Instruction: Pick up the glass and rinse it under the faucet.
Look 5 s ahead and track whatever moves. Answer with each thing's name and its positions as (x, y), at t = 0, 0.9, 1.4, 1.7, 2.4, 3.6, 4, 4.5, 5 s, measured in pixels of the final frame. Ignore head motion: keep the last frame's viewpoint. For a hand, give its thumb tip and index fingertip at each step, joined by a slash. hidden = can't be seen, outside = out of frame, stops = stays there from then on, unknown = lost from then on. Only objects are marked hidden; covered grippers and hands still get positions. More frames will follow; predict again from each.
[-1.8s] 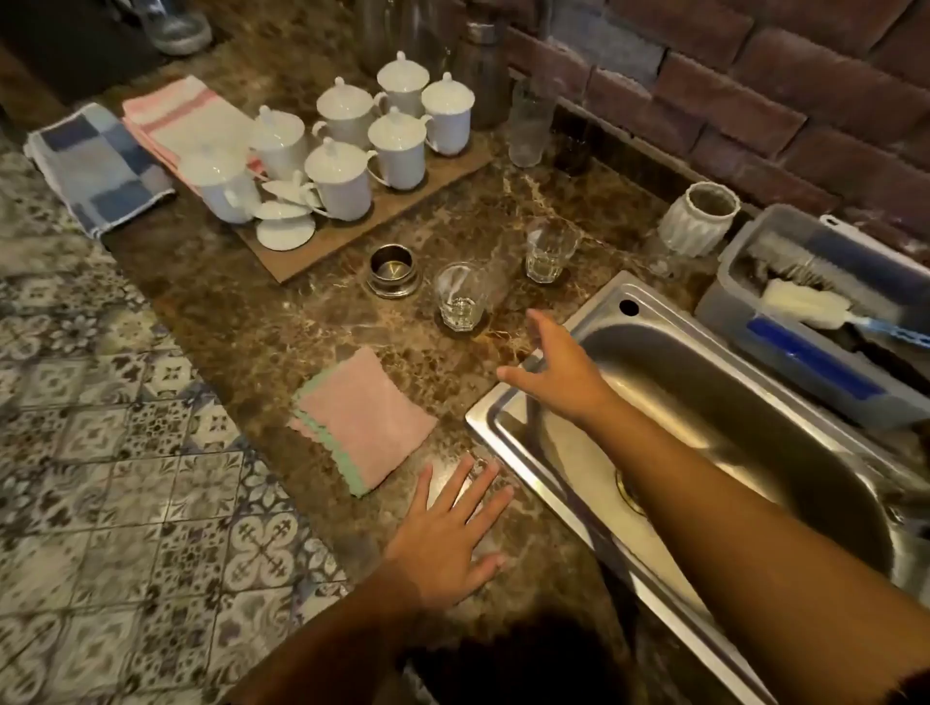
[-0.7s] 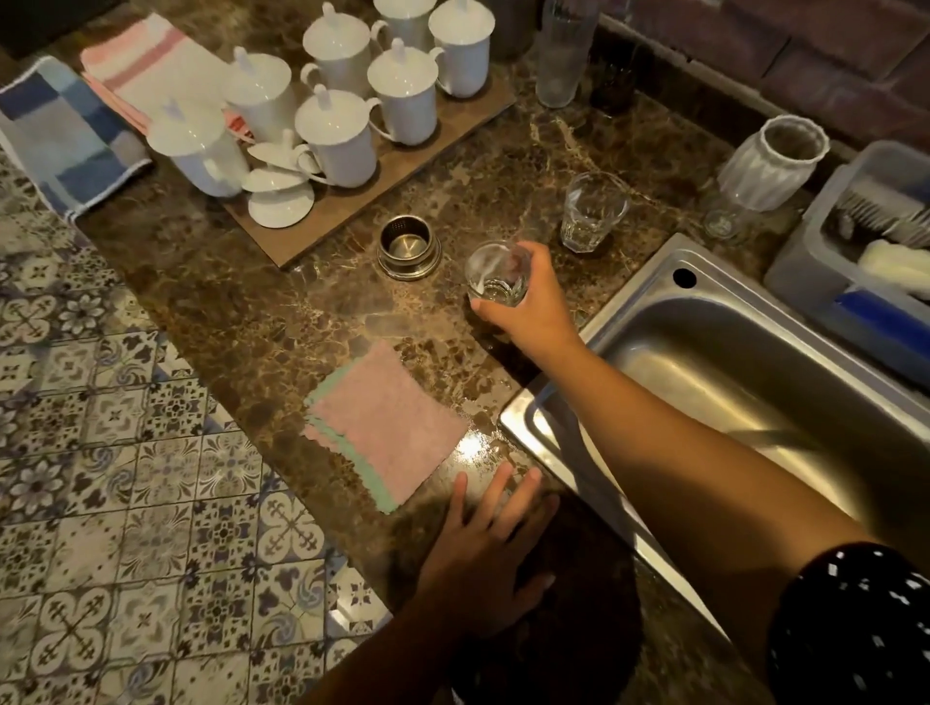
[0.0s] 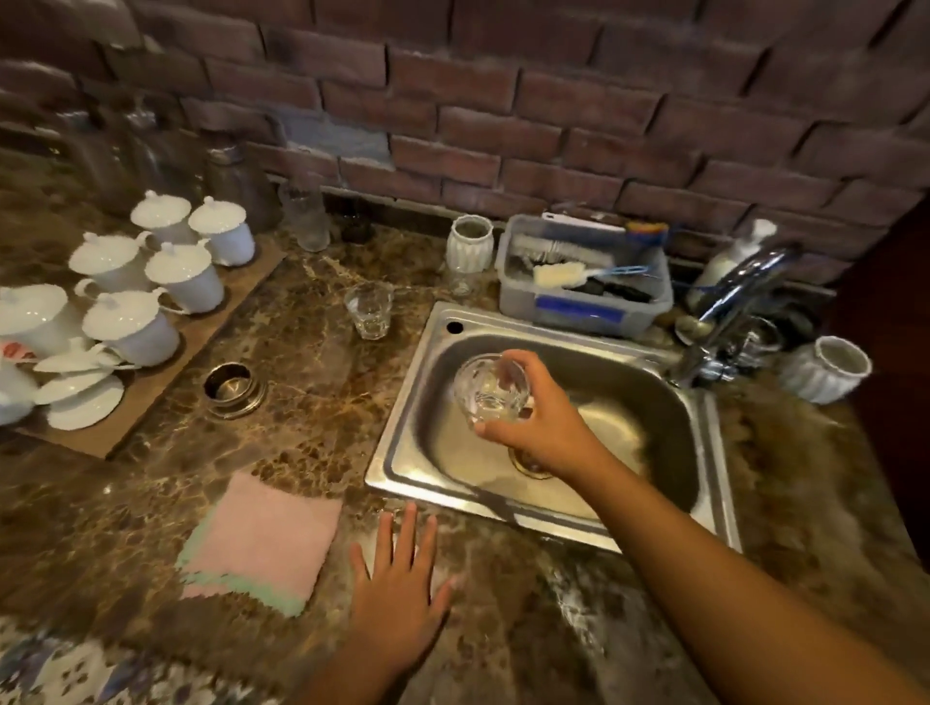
clear faceted drinking glass: (491, 391) (692, 416) (699, 402) (691, 390) (667, 368) (654, 370) (653, 369) (662, 363) (662, 361)
left hand: (456, 573)/(430, 532) (608, 413)/(615, 407) (668, 399)/(666, 384) (672, 386)/(667, 376) (656, 377)/(645, 364) (639, 374)/(628, 368) (636, 371)/(627, 367) (647, 367)/(638, 360) (648, 363)/(641, 363)
right hand: (474, 428)/(495, 359) (654, 446)/(673, 372) (670, 434)/(679, 367) (669, 422)/(672, 356) (750, 343)/(745, 346) (750, 340)/(714, 357) stops

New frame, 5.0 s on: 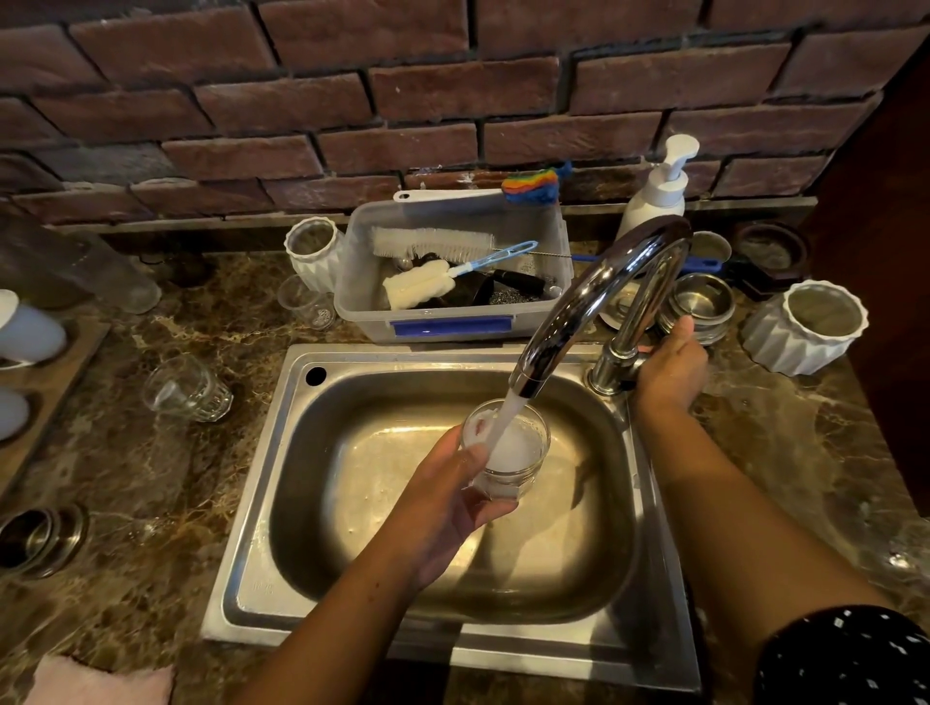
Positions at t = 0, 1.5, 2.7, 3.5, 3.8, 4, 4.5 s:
clear faceted drinking glass: (506, 446) (490, 478) (498, 452) (506, 459) (498, 452) (499, 441) (478, 461)
left hand: (493, 446)/(507, 422) (484, 439)/(512, 442) (477, 446)/(518, 442) (480, 429)/(497, 433) (504, 432)/(523, 441) (474, 426)/(512, 435) (485, 437)/(513, 458)
right hand: (691, 316)/(655, 348) (465, 491)/(465, 475) (462, 470)/(477, 470) (489, 474)/(470, 462) (474, 498)/(454, 482) (447, 483)/(464, 486) (442, 509)/(456, 516)

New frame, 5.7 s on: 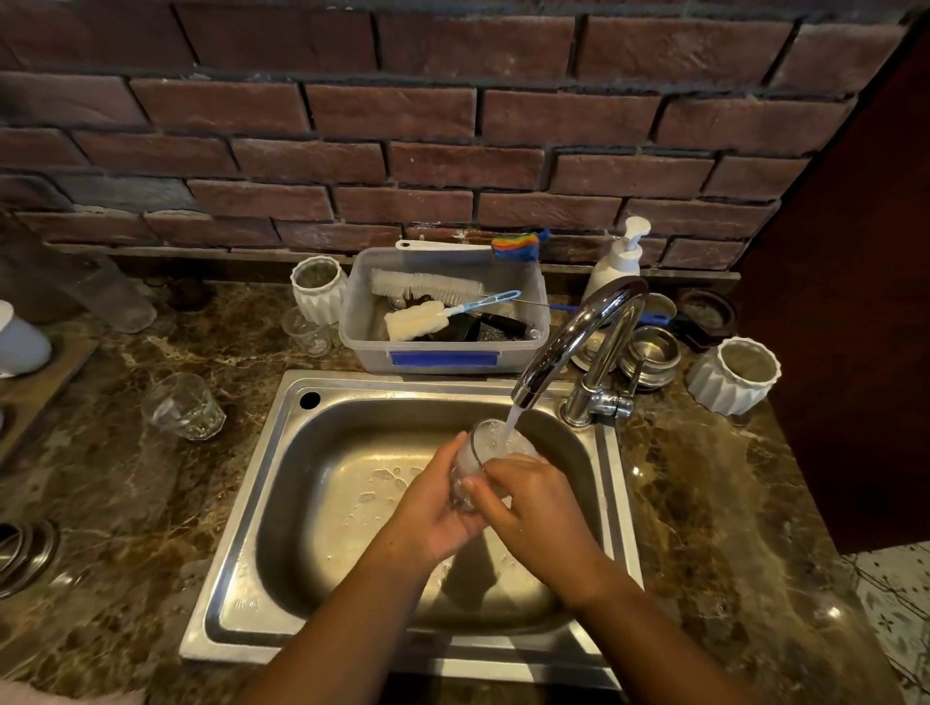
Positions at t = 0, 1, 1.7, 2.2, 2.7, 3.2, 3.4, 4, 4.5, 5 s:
clear faceted drinking glass: (491, 458) (499, 451) (500, 451) (480, 459) (495, 459) (475, 482) (474, 493) (481, 506) (482, 458) (483, 462)
left hand: (479, 438)/(501, 452) (472, 448)/(500, 457) (477, 426)/(505, 444) (489, 437)/(504, 458) (484, 441)/(509, 453) (469, 451)/(510, 468) (465, 457)/(509, 474) (461, 476)/(503, 504) (462, 419)/(490, 435) (472, 448)/(492, 462)
right hand: (464, 477)/(464, 485) (454, 471)/(455, 472) (464, 470)/(459, 479) (458, 498)/(452, 501) (469, 487)/(464, 501) (464, 470)/(467, 470) (460, 458)/(468, 457) (474, 455)/(481, 441) (479, 442)/(473, 462) (461, 493)/(456, 507)

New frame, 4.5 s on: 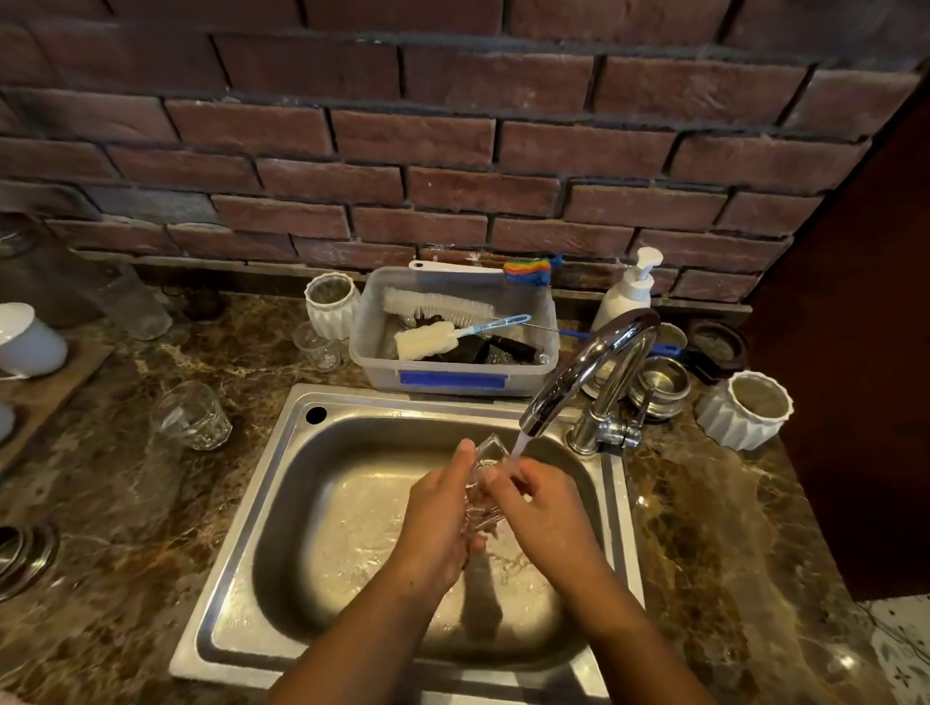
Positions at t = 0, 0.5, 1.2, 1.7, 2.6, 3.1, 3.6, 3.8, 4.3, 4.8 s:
left hand: (468, 443)/(496, 461) (477, 473)/(497, 489) (452, 454)/(477, 460) (457, 460)/(484, 469) (475, 459)/(489, 473) (468, 461)/(485, 476) (487, 460)/(492, 472) (484, 468)/(496, 480) (482, 469)/(499, 483) (467, 460)/(489, 471)
right hand: (485, 468)/(478, 488) (464, 520)/(458, 534) (456, 474)/(447, 505) (473, 474)/(456, 500) (460, 516)/(448, 514) (469, 504)/(458, 518) (477, 485)/(465, 512) (464, 513)/(461, 522) (467, 504)/(468, 525) (469, 495)/(459, 518)

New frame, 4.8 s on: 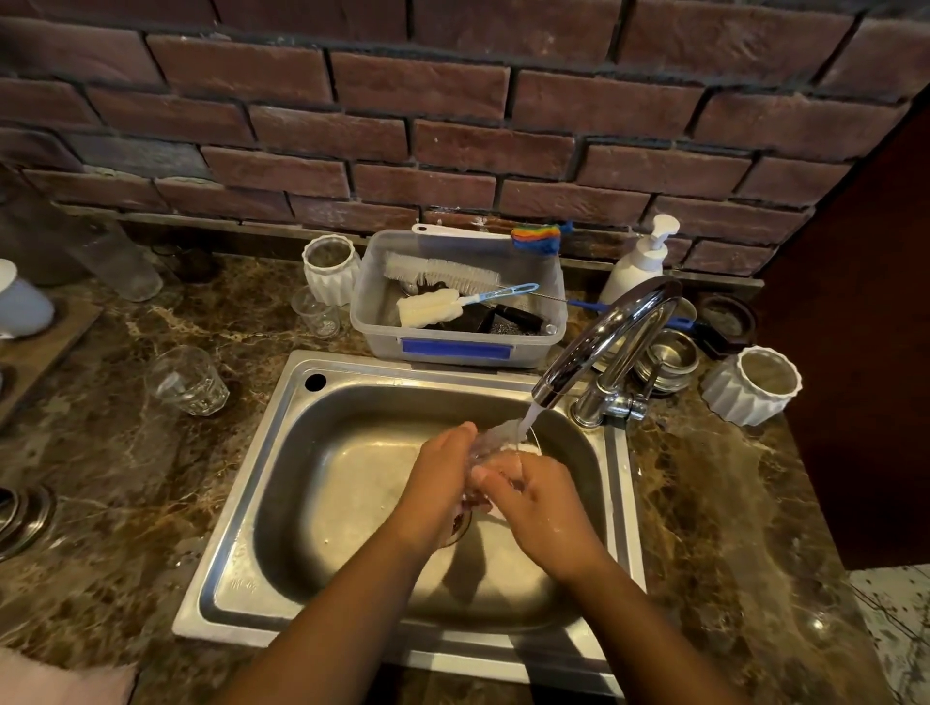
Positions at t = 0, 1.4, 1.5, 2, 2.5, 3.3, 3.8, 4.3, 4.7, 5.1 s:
clear faceted drinking glass: (501, 452) (495, 458) (504, 452) (490, 466) (503, 466) (505, 472) (489, 460) (508, 474) (500, 471) (504, 477)
left hand: (473, 430)/(495, 442) (491, 432)/(506, 452) (486, 423)/(505, 441) (481, 430)/(513, 449) (493, 431)/(548, 470) (488, 439)/(538, 479) (483, 421)/(523, 449) (508, 435)/(535, 464) (492, 428)/(541, 458) (512, 435)/(534, 463)
right hand: (477, 465)/(466, 488) (473, 468)/(482, 504) (471, 461)/(468, 487) (479, 454)/(478, 489) (507, 404)/(507, 425) (521, 408)/(510, 444) (480, 424)/(481, 417) (510, 401)/(502, 412) (487, 418)/(505, 435) (505, 403)/(495, 423)

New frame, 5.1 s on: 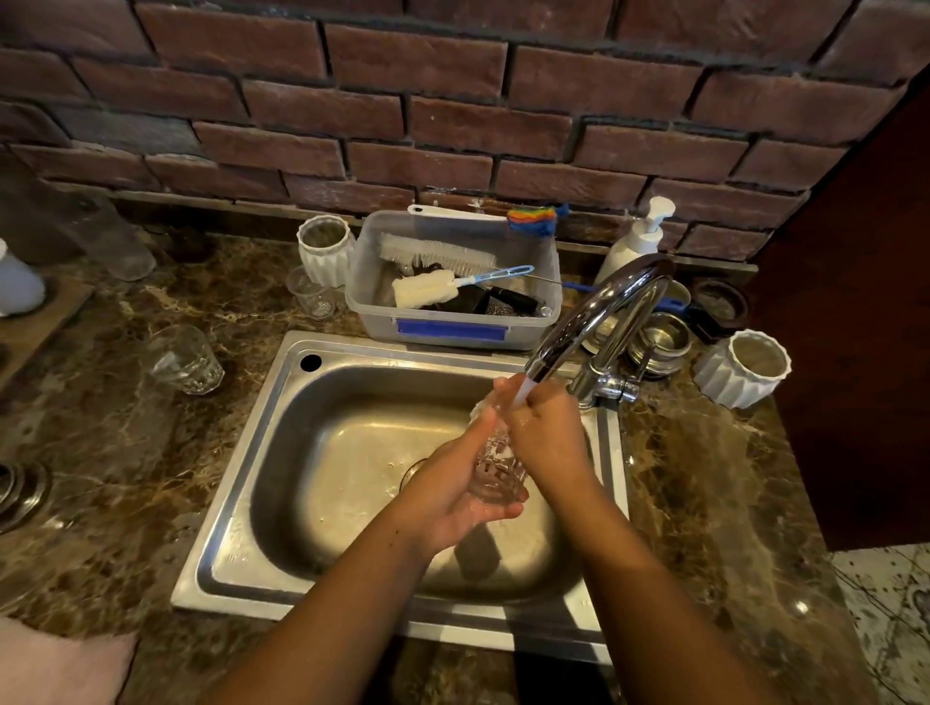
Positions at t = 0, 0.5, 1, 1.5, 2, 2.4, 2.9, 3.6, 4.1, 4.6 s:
clear faceted drinking glass: (497, 454) (488, 443) (490, 437) (493, 437) (499, 466) (487, 472) (492, 446) (508, 431) (504, 431) (491, 472)
left hand: (505, 411)/(527, 440) (469, 407)/(529, 441) (479, 396)/(516, 424) (470, 402)/(514, 429) (497, 426)/(540, 463) (485, 446)/(510, 474) (492, 449)/(506, 429) (461, 399)/(499, 403) (462, 411)/(492, 410) (450, 418)/(495, 431)
right hand: (498, 381)/(489, 401) (490, 374)/(495, 407) (469, 398)/(474, 392) (499, 374)/(499, 410) (522, 399)/(498, 414) (505, 447)/(478, 475) (482, 460)/(497, 419) (481, 473)/(512, 403) (482, 475)/(504, 400) (475, 469)/(488, 439)

